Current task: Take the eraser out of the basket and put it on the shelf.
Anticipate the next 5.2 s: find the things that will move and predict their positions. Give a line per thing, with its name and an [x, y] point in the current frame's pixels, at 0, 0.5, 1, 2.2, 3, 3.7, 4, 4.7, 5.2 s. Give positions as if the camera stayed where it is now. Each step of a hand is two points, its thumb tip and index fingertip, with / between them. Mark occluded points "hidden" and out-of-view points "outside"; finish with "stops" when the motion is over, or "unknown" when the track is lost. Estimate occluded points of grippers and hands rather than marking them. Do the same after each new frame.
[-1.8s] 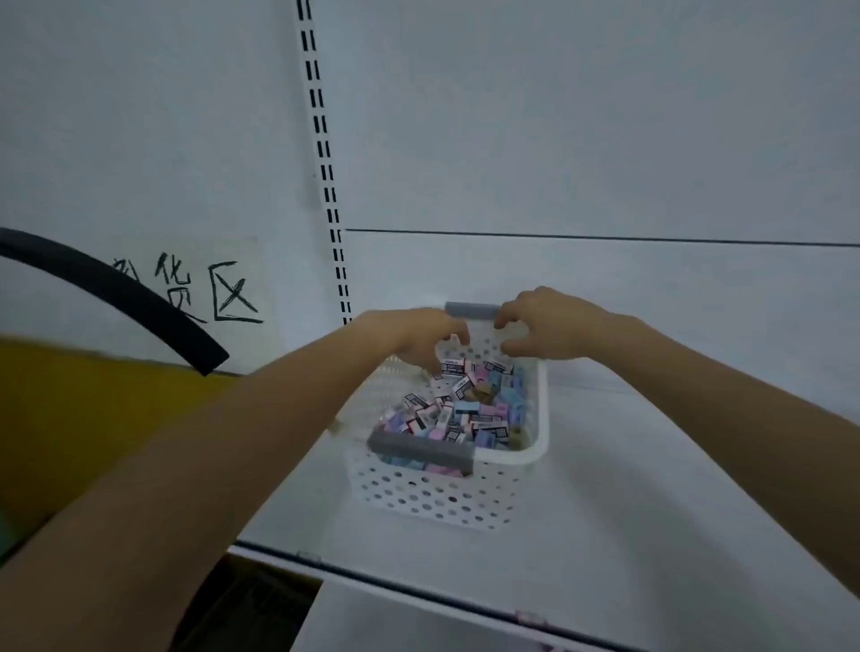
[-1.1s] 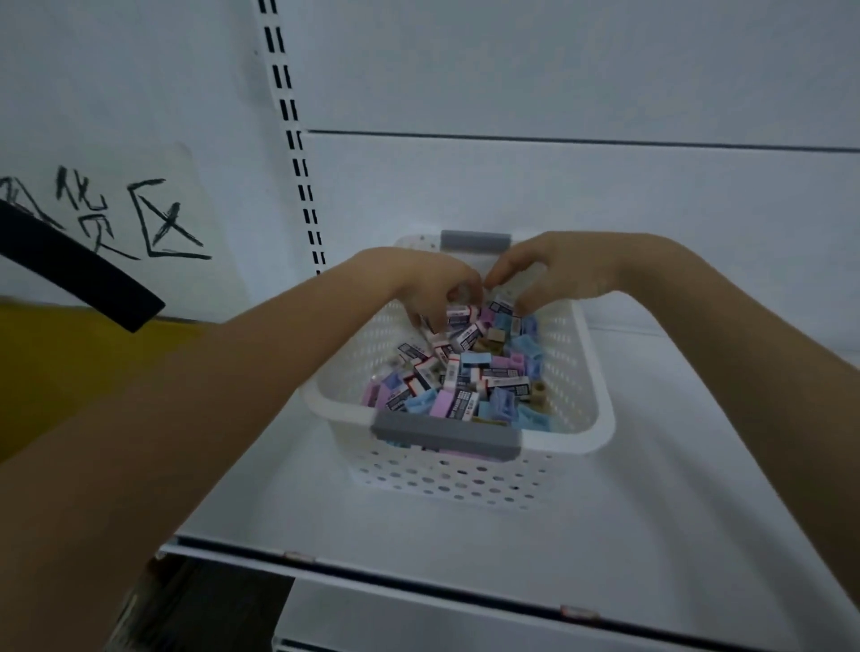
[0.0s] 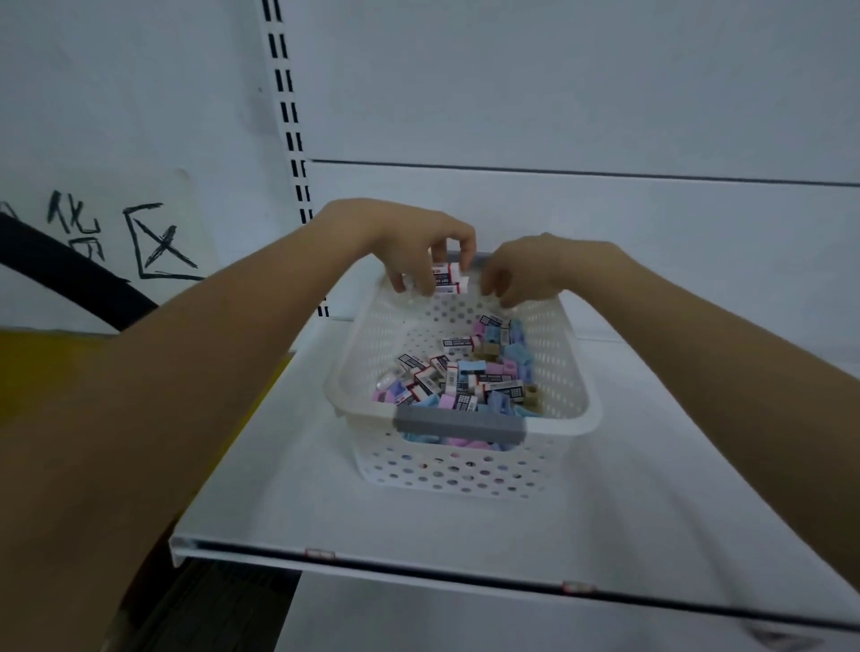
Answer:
bunch of white sleeved erasers: [447, 278] [441, 251] [437, 245] [429, 241] [395, 232] [369, 235] [401, 223] outside outside
bunch of white sleeved erasers: [458, 345] [458, 345] [458, 345] [435, 350] [432, 343] [441, 320] [503, 259] outside outside
left hand: [433, 291]/[464, 267] [433, 268]/[464, 237] [431, 262]/[458, 230] [425, 260]/[449, 227] [401, 255]/[426, 217] [373, 255]/[402, 227] [402, 243]/[433, 218] [809, 300]/[859, 271] outside
right hand: [494, 303]/[477, 294] [494, 295]/[486, 310] [477, 299]/[478, 300] [441, 359]/[422, 341] [434, 349]/[419, 343] [442, 337]/[433, 317] [497, 282]/[494, 264] outside outside

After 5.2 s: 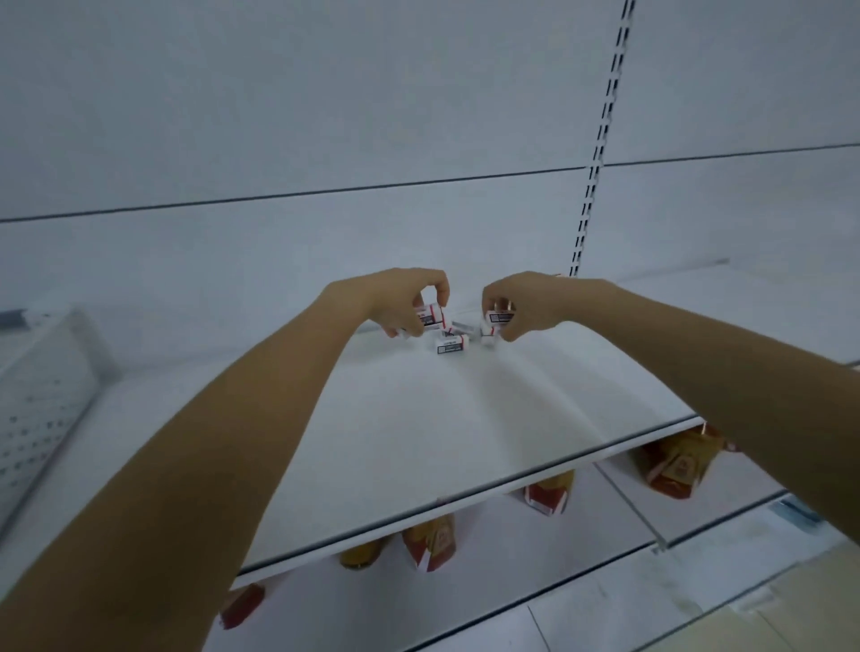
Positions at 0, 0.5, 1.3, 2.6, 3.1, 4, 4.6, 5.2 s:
bunch of white sleeved erasers: [430, 317] [448, 310] hidden hidden hidden hidden hidden hidden
left hand: [422, 325]/[440, 304] [458, 323]/[462, 299] [337, 255]/[336, 248] outside outside outside outside outside
right hand: [501, 335]/[491, 318] [488, 333]/[471, 311] [428, 375]/[408, 362] outside outside outside outside outside

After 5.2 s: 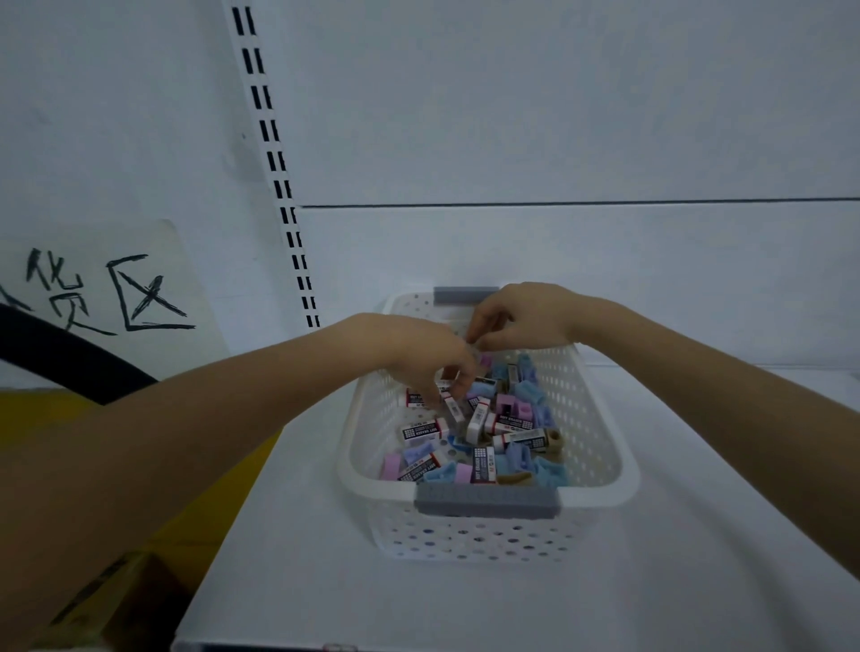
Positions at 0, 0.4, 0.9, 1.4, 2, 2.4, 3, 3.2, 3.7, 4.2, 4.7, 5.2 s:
bunch of white sleeved erasers: [433, 394] [428, 334] [429, 317] [428, 285] [427, 275] [411, 271] [503, 238] [656, 238] outside outside outside hidden
bunch of white sleeved erasers: [477, 421] [477, 421] [472, 422] [449, 418] [451, 411] [452, 405] [672, 274] outside outside outside outside hidden
left hand: [443, 406]/[455, 395] [438, 335]/[448, 323] [440, 318]/[448, 307] [433, 284]/[440, 271] [434, 275]/[442, 259] [417, 271]/[426, 258] [509, 244]/[519, 229] [663, 242]/[677, 226] outside outside outside outside
right hand: [471, 343]/[464, 343] [494, 371]/[471, 365] [476, 436]/[451, 421] [456, 423]/[433, 412] [455, 428]/[440, 417] [458, 420]/[450, 411] [638, 296]/[640, 279] [827, 322]/[825, 309] outside outside outside outside

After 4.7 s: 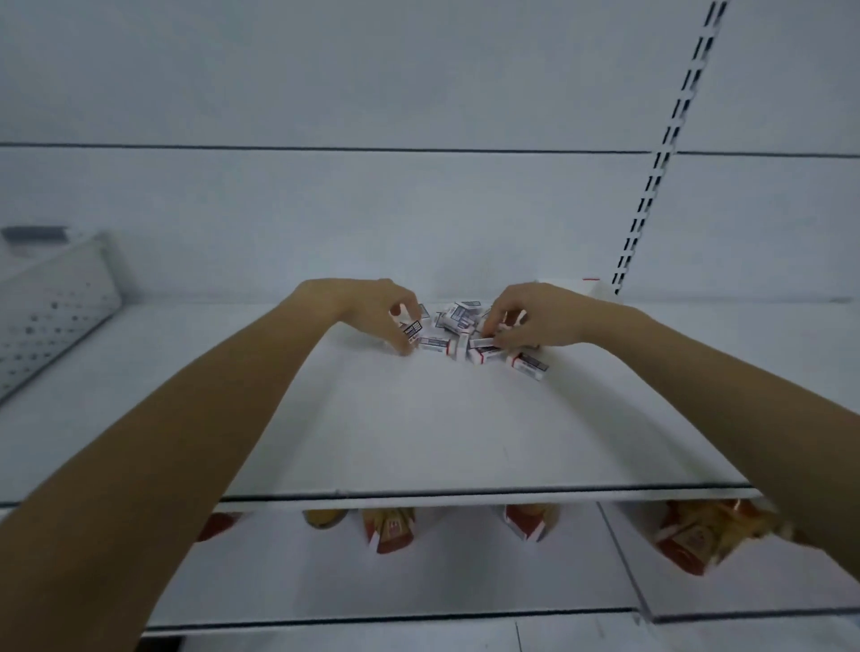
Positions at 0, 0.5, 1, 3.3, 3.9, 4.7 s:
left hand: [413, 349]/[420, 318] [275, 249]/[273, 237] outside outside outside outside
right hand: [494, 341]/[484, 339] [329, 323]/[314, 313] outside [8, 281]/[11, 277] outside outside

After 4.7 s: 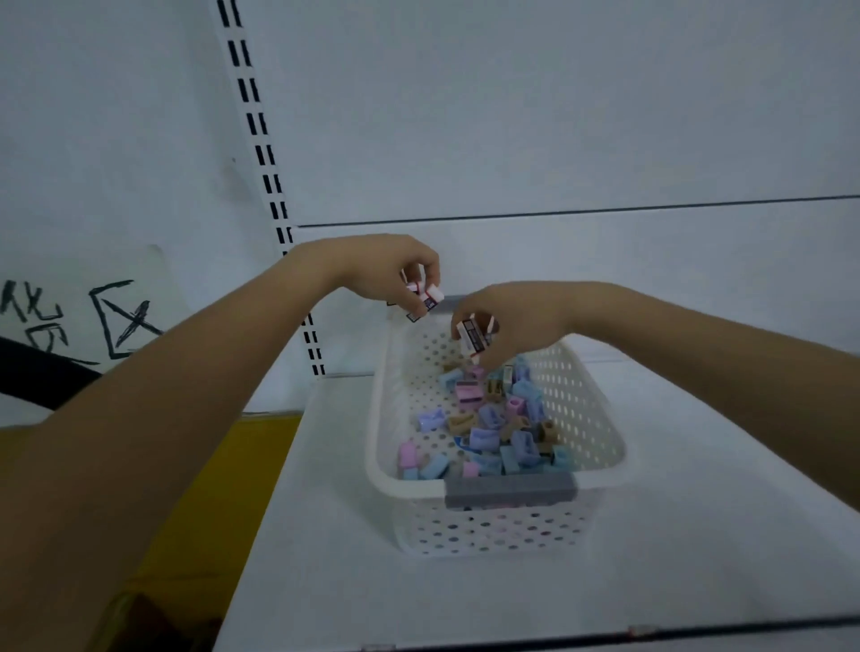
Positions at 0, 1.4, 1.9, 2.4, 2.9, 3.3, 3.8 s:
bunch of white sleeved erasers: [423, 297] outside hidden hidden hidden hidden hidden
bunch of white sleeved erasers: [474, 335] outside hidden hidden hidden hidden hidden
left hand: [429, 313]/[433, 295] outside [823, 314]/[811, 300] [593, 253]/[586, 255] [486, 359]/[507, 351] [515, 383]/[520, 356] [492, 392]/[501, 355]
right hand: [470, 367]/[450, 336] outside outside [649, 337]/[617, 315] [529, 332]/[518, 307] [532, 330]/[517, 313] [528, 333]/[515, 319]

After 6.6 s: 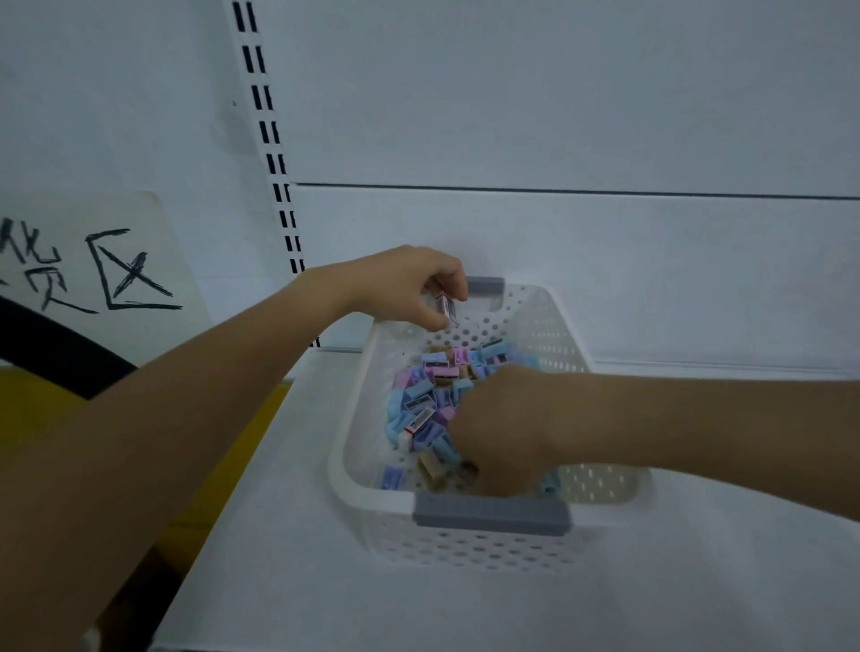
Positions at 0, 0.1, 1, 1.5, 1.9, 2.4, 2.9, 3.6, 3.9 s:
white sleeved eraser: [446, 307] [446, 306] [428, 288] [420, 294] [413, 283] [426, 283] [597, 250] outside outside
white sleeved eraser: [418, 421] [418, 421] [423, 414] [454, 358] [459, 346] [461, 342] [741, 277] outside outside
left hand: [452, 321]/[466, 298] [452, 322]/[466, 300] [438, 305]/[452, 282] [429, 311]/[445, 290] [421, 297]/[437, 276] [432, 299]/[450, 281] [599, 272]/[622, 251] outside outside

